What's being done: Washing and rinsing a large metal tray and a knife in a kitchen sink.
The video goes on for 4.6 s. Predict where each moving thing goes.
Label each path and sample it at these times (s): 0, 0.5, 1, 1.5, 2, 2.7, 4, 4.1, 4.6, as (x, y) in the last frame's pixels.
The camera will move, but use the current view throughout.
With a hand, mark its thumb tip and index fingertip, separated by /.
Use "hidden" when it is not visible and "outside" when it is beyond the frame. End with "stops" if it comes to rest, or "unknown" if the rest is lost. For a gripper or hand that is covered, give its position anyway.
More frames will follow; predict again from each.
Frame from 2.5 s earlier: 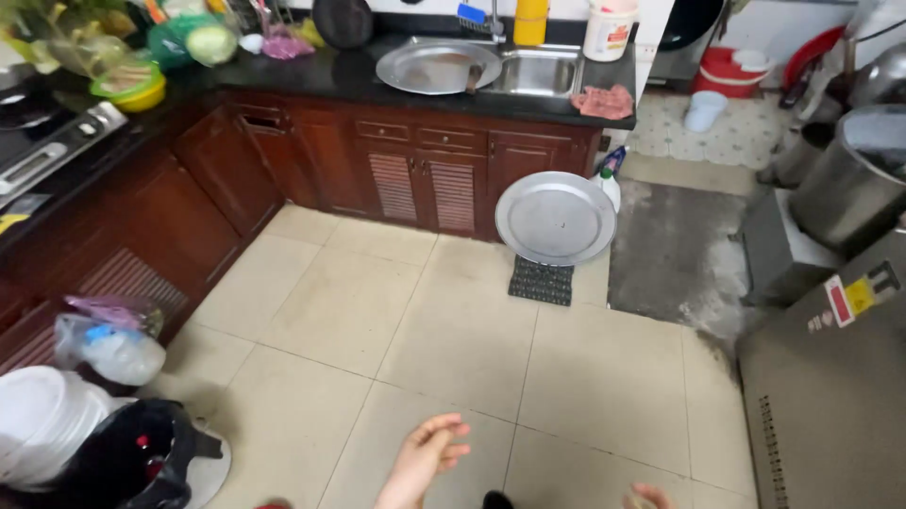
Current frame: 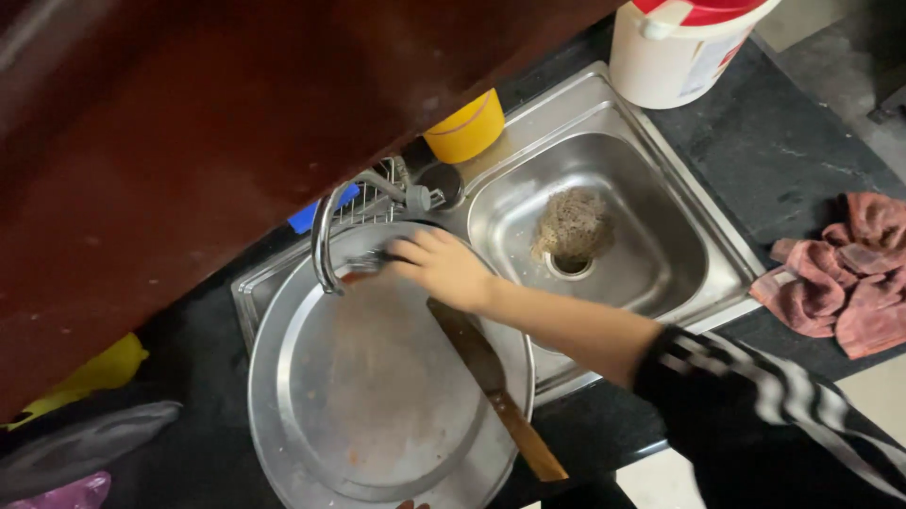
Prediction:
knife with wooden handle: (490, 382) (490, 382) (490, 382) (490, 382) (490, 382) (490, 382) (367, 398) (366, 386) (347, 326)
brown mesh scrubber: (572, 226) (572, 226) (566, 241) (510, 132) (511, 72) (511, 82) (430, 276) (426, 278) (449, 259)
right hand: (394, 264)/(391, 263) (441, 256)/(440, 245) (566, 253)/(570, 242) (541, 96)/(495, 97) (517, 31)/(470, 26) (522, 21)/(475, 19) (408, 229)/(430, 214) (408, 233)/(431, 215) (434, 214)/(438, 200)

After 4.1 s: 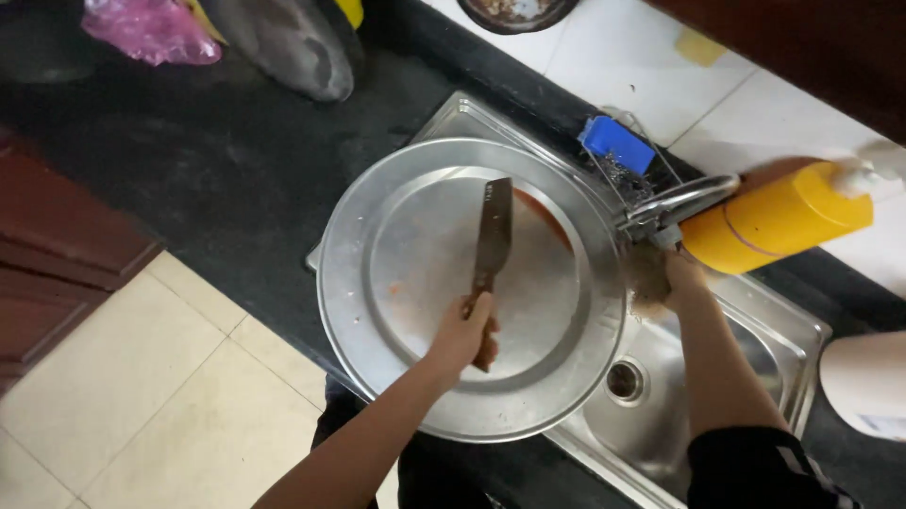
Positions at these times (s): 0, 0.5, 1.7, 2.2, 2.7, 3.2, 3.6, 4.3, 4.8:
knife with wooden handle: (490, 263) (519, 215) (550, 193) (523, 289) (486, 332) (497, 310) (474, 306) (464, 306) (467, 306)
brown mesh scrubber: (647, 276) (642, 281) (645, 277) (642, 270) (527, 292) (487, 311) (561, 299) (486, 303) (489, 307)
left hand: (493, 294)/(489, 303) (578, 236)/(567, 235) (583, 211)/(586, 217) (517, 324)/(512, 349) (476, 354)/(469, 376) (469, 353)/(460, 370) (424, 354)/(432, 326) (397, 358)/(424, 321) (396, 364)/(424, 325)
right hand: (651, 234)/(659, 244) (650, 243)/(658, 239) (655, 242)/(665, 239) (656, 231)/(655, 247) (522, 293)/(517, 285) (500, 313)/(496, 305) (576, 272)/(572, 263) (468, 313)/(463, 303) (480, 317)/(464, 305)

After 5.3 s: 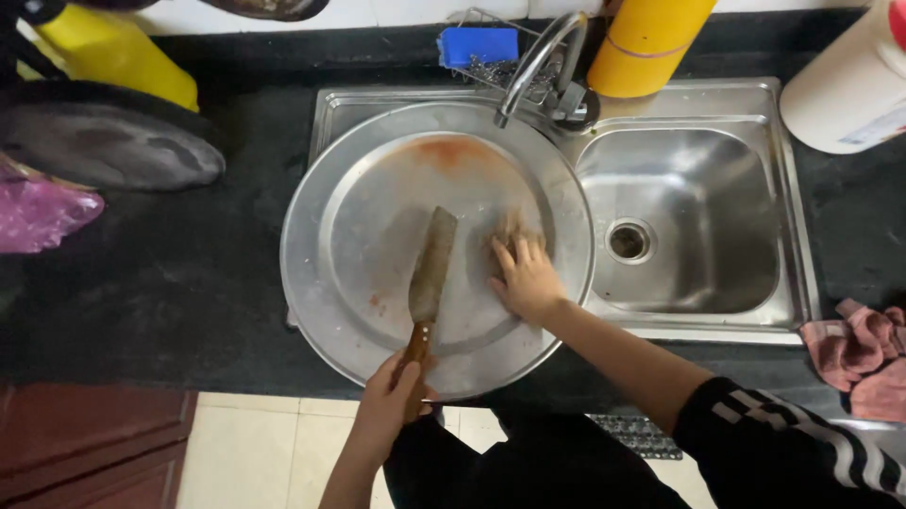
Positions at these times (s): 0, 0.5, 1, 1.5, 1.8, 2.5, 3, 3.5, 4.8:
knife with wooden handle: (426, 300) (481, 236) (482, 258) (484, 281) (485, 294) (468, 218) (448, 245) (449, 249) (433, 266)
brown mesh scrubber: (510, 246) (485, 262) (549, 213) (561, 212) (572, 198) (517, 240) (513, 260) (563, 248) (553, 279)
left hand: (416, 363)/(424, 350) (465, 355)/(457, 352) unknown
right hand: (490, 274)/(497, 240) (453, 267)/(466, 244) (547, 183)/(553, 195) (542, 191)/(554, 195) (567, 180)/(571, 191) (481, 264)/(506, 242) (509, 275)/(491, 267) (546, 286)/(521, 239) (517, 303)/(520, 275)

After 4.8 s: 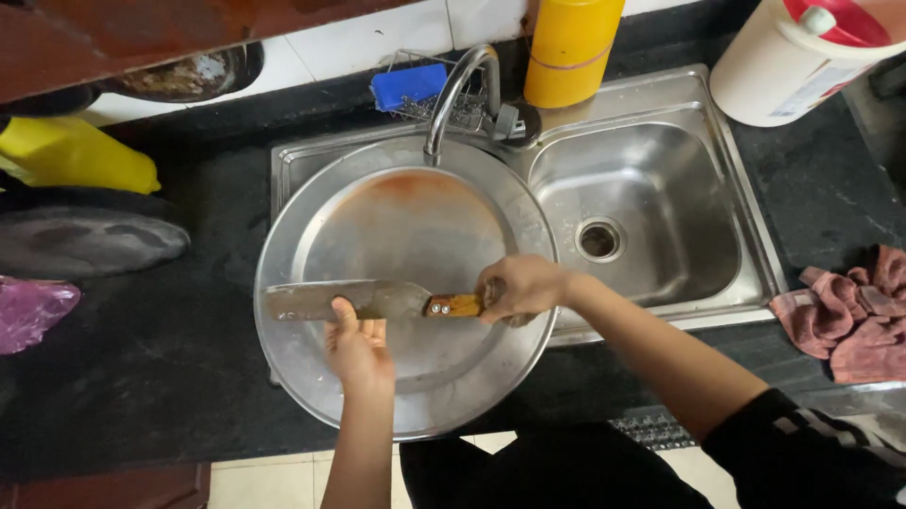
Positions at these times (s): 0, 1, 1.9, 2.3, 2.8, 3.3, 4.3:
knife with wooden handle: (394, 301) (399, 271) (382, 199) (373, 200) (380, 203) (466, 201) (540, 231)
brown mesh scrubber: (501, 298) (661, 254) stops
left hand: (335, 289)/(345, 295) (344, 265)/(344, 261) (333, 201)/(320, 198) (325, 196)/(316, 197) (324, 207)/(322, 202) (465, 187)/(449, 198) (391, 189)/(377, 195)
right hand: (478, 324)/(480, 295) (588, 248)/(604, 235) (509, 144)/(515, 129) (388, 191)/(420, 208) (388, 191)/(418, 201) (495, 196)/(529, 215) (599, 271)/(589, 261)

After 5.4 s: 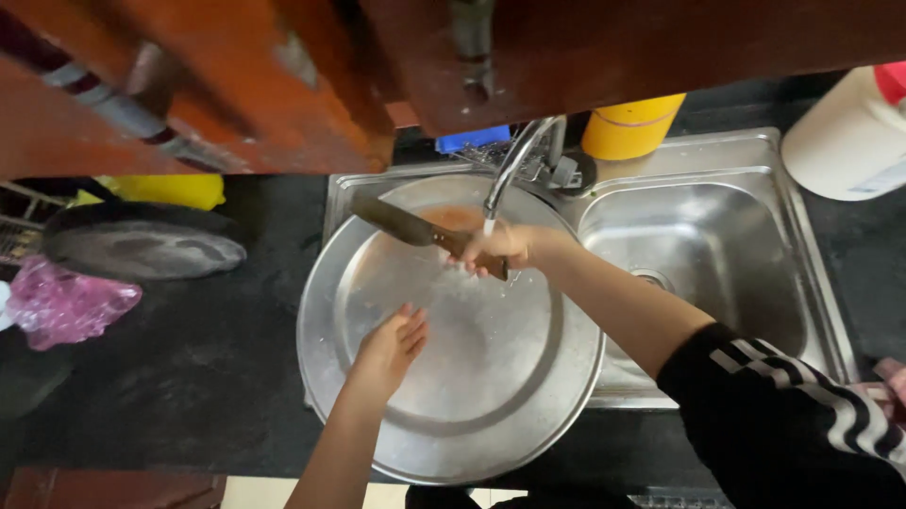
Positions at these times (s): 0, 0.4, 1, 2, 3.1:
knife with wooden handle: (430, 235) (483, 248) (583, 281) (400, 256) (450, 248)
left hand: (411, 317)/(410, 307) (486, 238)/(484, 263) (501, 223)/(499, 243) (299, 255)/(301, 266) (431, 237)/(424, 253)
right hand: (459, 266)/(455, 258) (523, 283)/(509, 262) (649, 333)/(633, 307) (472, 266)/(478, 248) (539, 284)/(536, 256)

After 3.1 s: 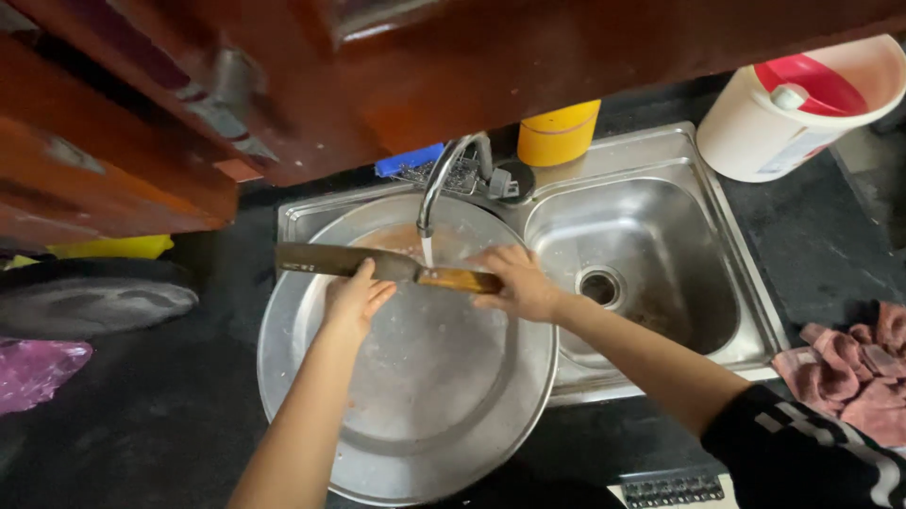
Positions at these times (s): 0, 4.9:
left hand: (372, 259)/(371, 275) outside
right hand: (482, 291)/(477, 265) outside

